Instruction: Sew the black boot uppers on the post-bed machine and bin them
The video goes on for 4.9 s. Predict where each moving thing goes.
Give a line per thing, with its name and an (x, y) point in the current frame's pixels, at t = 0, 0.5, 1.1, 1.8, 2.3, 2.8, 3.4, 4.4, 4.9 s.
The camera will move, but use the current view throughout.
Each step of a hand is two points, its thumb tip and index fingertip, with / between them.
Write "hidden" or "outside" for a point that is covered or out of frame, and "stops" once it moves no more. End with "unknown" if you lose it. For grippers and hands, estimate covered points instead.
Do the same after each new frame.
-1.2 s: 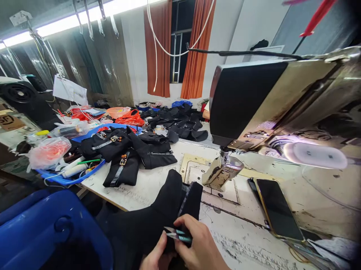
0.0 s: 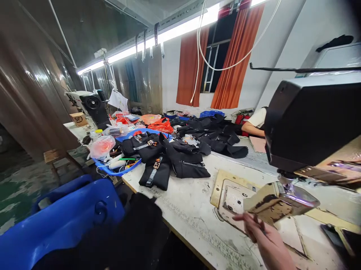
black boot upper with zipper: (187, 160) (187, 160) (244, 248) (302, 238) (299, 223) (300, 217) (303, 219) (307, 227) (302, 221)
thread snips: (255, 221) hidden hidden hidden (351, 241) (347, 234) (345, 233) (353, 229) (342, 220)

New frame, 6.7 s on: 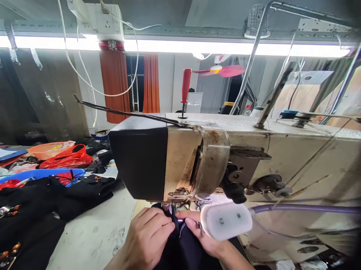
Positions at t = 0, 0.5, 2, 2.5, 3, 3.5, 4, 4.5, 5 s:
black boot upper with zipper: (183, 244) (180, 245) (180, 249) (183, 260) (181, 261) (162, 257) (164, 246) (165, 246) (166, 245)
thread snips: hidden hidden hidden hidden hidden outside (185, 250) (185, 255) (190, 253)
left hand: (166, 227)/(176, 227) (165, 224)/(172, 224) (161, 199)/(165, 197) unknown
right hand: (184, 217)/(174, 218) (184, 222)/(174, 222) (197, 213)/(191, 206) (193, 207)/(194, 203) (189, 230)/(190, 232) (187, 244)/(175, 239) (182, 228)/(175, 220) (187, 229)/(175, 226) (185, 229)/(174, 222)

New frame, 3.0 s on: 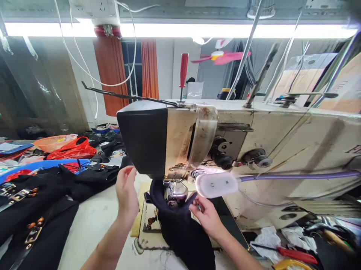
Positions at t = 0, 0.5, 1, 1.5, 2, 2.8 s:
black boot upper with zipper: (182, 225) (166, 221) (167, 214) (168, 214) (169, 213) (171, 212)
thread snips: hidden (187, 230) (185, 217) (185, 220) (189, 218) (188, 218)
left hand: (141, 177)/(145, 174) (166, 189)/(167, 194) (169, 186)/(172, 196) (168, 187)/(173, 186) (168, 184)/(169, 185) (167, 184)/(167, 187)
right hand: (188, 203)/(189, 204) (186, 212)/(176, 208) (182, 202)/(176, 195) (187, 201)/(176, 199) (185, 202)/(176, 196) (186, 204)/(175, 198)

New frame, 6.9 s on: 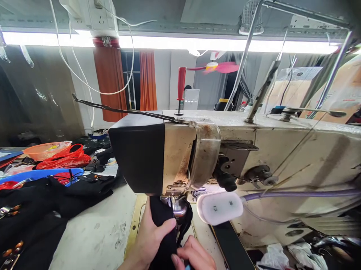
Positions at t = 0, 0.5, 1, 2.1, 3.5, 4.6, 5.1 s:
black boot upper with zipper: (169, 232) (168, 236) (168, 237) (167, 235) (165, 228) (138, 203) (144, 192)
thread snips: hidden (190, 259) (185, 263) hidden hidden (194, 194) outside
left hand: (171, 218)/(157, 191) (172, 213)/(159, 189) (170, 212)/(162, 193) (171, 213)/(165, 193) (164, 202)/(165, 189) (124, 214)/(125, 218) (143, 185)/(146, 185)

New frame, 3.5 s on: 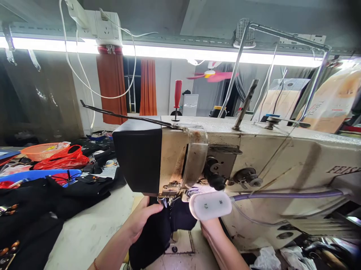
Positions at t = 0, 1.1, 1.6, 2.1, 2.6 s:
black boot upper with zipper: (161, 229) (136, 204) (141, 194) outside outside
thread snips: hidden (190, 196) outside outside outside
left hand: (161, 203)/(162, 190) (122, 215)/(122, 218) (141, 187)/(143, 186) outside outside
right hand: (193, 188)/(191, 189) (185, 193)/(184, 204) outside/(138, 261) outside/(97, 267) outside

